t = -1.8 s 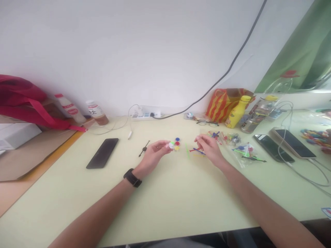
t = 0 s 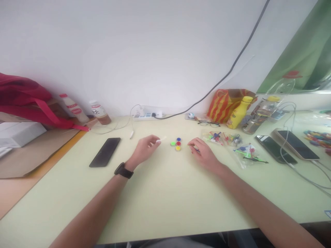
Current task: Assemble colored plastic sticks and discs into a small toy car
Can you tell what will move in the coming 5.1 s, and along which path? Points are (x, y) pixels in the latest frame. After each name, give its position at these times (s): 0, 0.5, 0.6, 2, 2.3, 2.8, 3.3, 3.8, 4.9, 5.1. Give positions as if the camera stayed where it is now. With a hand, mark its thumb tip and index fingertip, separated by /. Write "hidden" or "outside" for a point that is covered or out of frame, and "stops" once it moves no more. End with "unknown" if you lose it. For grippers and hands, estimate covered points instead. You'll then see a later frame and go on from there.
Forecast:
green plastic disc: (173, 144) (173, 144) (173, 144) (174, 158) (174, 160) (173, 162) (175, 165) (178, 165) (176, 159) (176, 160)
green plastic stick: (195, 147) (192, 149) (195, 150) (175, 161) (170, 163) (173, 163) (175, 165) (176, 170) (176, 165) (176, 166)
left hand: (162, 143)/(160, 142) (162, 146)/(165, 144) (168, 152)/(171, 148) (177, 163)/(179, 156) (177, 165)/(180, 158) (175, 167)/(178, 161) (174, 169)/(178, 165) (176, 168)/(179, 166) (175, 163)/(173, 159) (174, 163)/(173, 159)
right hand: (192, 148)/(188, 148) (190, 149)/(189, 148) (190, 149)/(187, 149) (180, 160)/(177, 157) (181, 161)/(176, 161) (182, 165)/(176, 166) (180, 162)/(177, 158) (181, 157)/(179, 152) (177, 163)/(180, 156) (179, 162)/(179, 154)

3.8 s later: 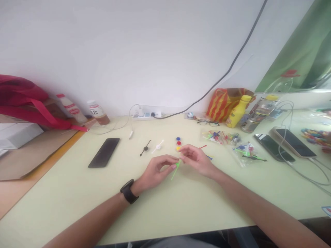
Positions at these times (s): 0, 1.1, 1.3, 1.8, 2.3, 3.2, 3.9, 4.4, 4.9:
green plastic disc: (178, 164) (176, 159) (176, 160) (175, 159) (176, 160) (172, 155) (169, 151) stops
green plastic stick: (176, 169) (176, 164) (176, 165) (176, 160) (176, 164) (172, 157) (169, 153) stops
left hand: (176, 167)/(179, 166) (175, 162)/(173, 159) (174, 163)/(173, 159) (174, 161)/(173, 158) (175, 163)/(175, 160) (172, 157)/(172, 154) (167, 152)/(169, 150) (166, 151)/(168, 148) (157, 143)/(168, 148)
right hand: (181, 156)/(179, 152) (177, 163)/(180, 156) (179, 161)/(178, 153) (183, 156)/(191, 166) (177, 164)/(180, 160) (190, 144)/(194, 154) (204, 157)/(202, 156) (202, 154)/(203, 155) (198, 152)/(198, 154)

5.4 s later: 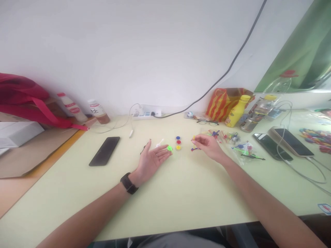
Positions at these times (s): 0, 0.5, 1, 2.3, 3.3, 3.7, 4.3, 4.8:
green plastic stick: (170, 149) (168, 149) (168, 150) (165, 152) (163, 148) stops
yellow plastic disc: (178, 147) (178, 147) (178, 147) (178, 147) (176, 161) (172, 160) (173, 160) (174, 163)
yellow plastic stick: (194, 139) (189, 144) (188, 145) (189, 149) (174, 158) (171, 163) (172, 162) (174, 164)
left hand: (152, 139)/(168, 146) (155, 140)/(168, 146) (171, 157)/(169, 148) (174, 165)/(175, 161) (177, 167)/(179, 161) (175, 164)/(175, 161) (175, 164)/(176, 160) (175, 167)/(176, 165)
right hand: (192, 142)/(192, 142) (189, 144)/(189, 145) (189, 147)/(189, 148) (190, 152)/(186, 152) (180, 162)/(178, 159) stops

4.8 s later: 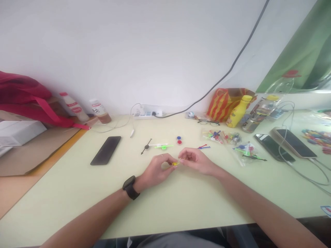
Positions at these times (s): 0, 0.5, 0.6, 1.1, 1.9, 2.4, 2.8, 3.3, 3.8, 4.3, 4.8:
yellow plastic disc: (175, 163) (176, 159) (176, 159) (175, 158) (176, 159) (174, 157) (174, 155) (173, 155) (172, 153) stops
yellow plastic stick: (175, 164) (177, 164) (178, 163) (176, 160) (177, 164) (175, 158) (174, 156) (174, 156) stops
red plastic stick: (203, 146) (203, 146) (203, 146) (203, 146) (203, 146) (203, 146) (203, 146) (197, 148) (196, 142) (193, 142) (189, 141)
left hand: (176, 167)/(177, 165) (177, 163)/(175, 160) (175, 162)/(174, 159) (174, 160)/(173, 157) (175, 162)/(174, 158) (174, 158)/(173, 155) (172, 155)/(175, 152) (172, 156)/(175, 151) (158, 141)/(172, 150) (156, 140)/(172, 148) (159, 142)/(173, 150)
right hand: (180, 162)/(180, 160) (183, 153)/(181, 150) (184, 153)/(180, 151) (185, 153)/(194, 166) (180, 160)/(179, 143) (187, 148)/(193, 160) (202, 144)/(200, 145) (201, 146)/(201, 149) (201, 142)/(202, 145) (198, 142)/(198, 146) (194, 145)/(191, 143)

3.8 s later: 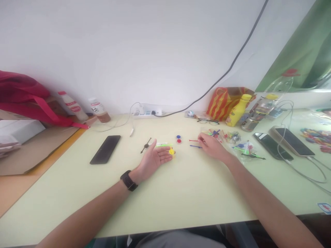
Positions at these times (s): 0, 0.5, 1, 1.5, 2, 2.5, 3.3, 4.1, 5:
yellow plastic disc: (172, 152) (171, 150) (171, 151) (171, 152) (171, 152) (171, 152) (170, 154) (165, 152) (155, 147)
yellow plastic stick: (172, 153) (172, 152) (172, 153) (172, 154) (172, 154) (171, 153) (169, 154) (165, 152) (156, 147)
red plastic disc: (179, 141) (179, 141) (179, 141) (179, 141) (179, 141) (179, 141) (179, 141) (179, 141) (170, 159)
red plastic stick: (195, 141) (192, 140) (188, 140) (183, 142) (183, 145) (181, 150) (185, 142) (187, 144) (178, 157)
left hand: (157, 140)/(172, 149) (156, 139)/(172, 147) (159, 141)/(172, 149) (160, 141)/(172, 149) (161, 142)/(173, 149) (162, 143)/(173, 149) (173, 156)/(174, 153) (174, 167)/(176, 162) (174, 163)/(176, 157)
right hand: (201, 141)/(201, 144) (197, 141)/(197, 145) (193, 144)/(190, 142) (188, 146)/(188, 143) (189, 148)/(189, 144) (187, 152)/(186, 148) (190, 146)/(188, 142) (193, 148)/(188, 147) (185, 152)/(183, 156)

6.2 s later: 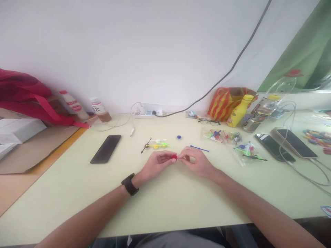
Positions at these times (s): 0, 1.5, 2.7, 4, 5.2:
red plastic stick: (178, 158) (177, 158) (176, 158) (174, 174) (176, 157)
blue plastic stick: (200, 149) (200, 149) (200, 149) (194, 144) (188, 140)
left hand: (177, 161)/(179, 158) (175, 160)/(174, 156) (176, 160)/(174, 157) (176, 169)/(178, 161) (171, 167)/(180, 161)
right hand: (180, 160)/(179, 162) (182, 158)/(178, 149) (184, 153)/(195, 168) (200, 147)/(194, 146) (193, 147)/(187, 145)

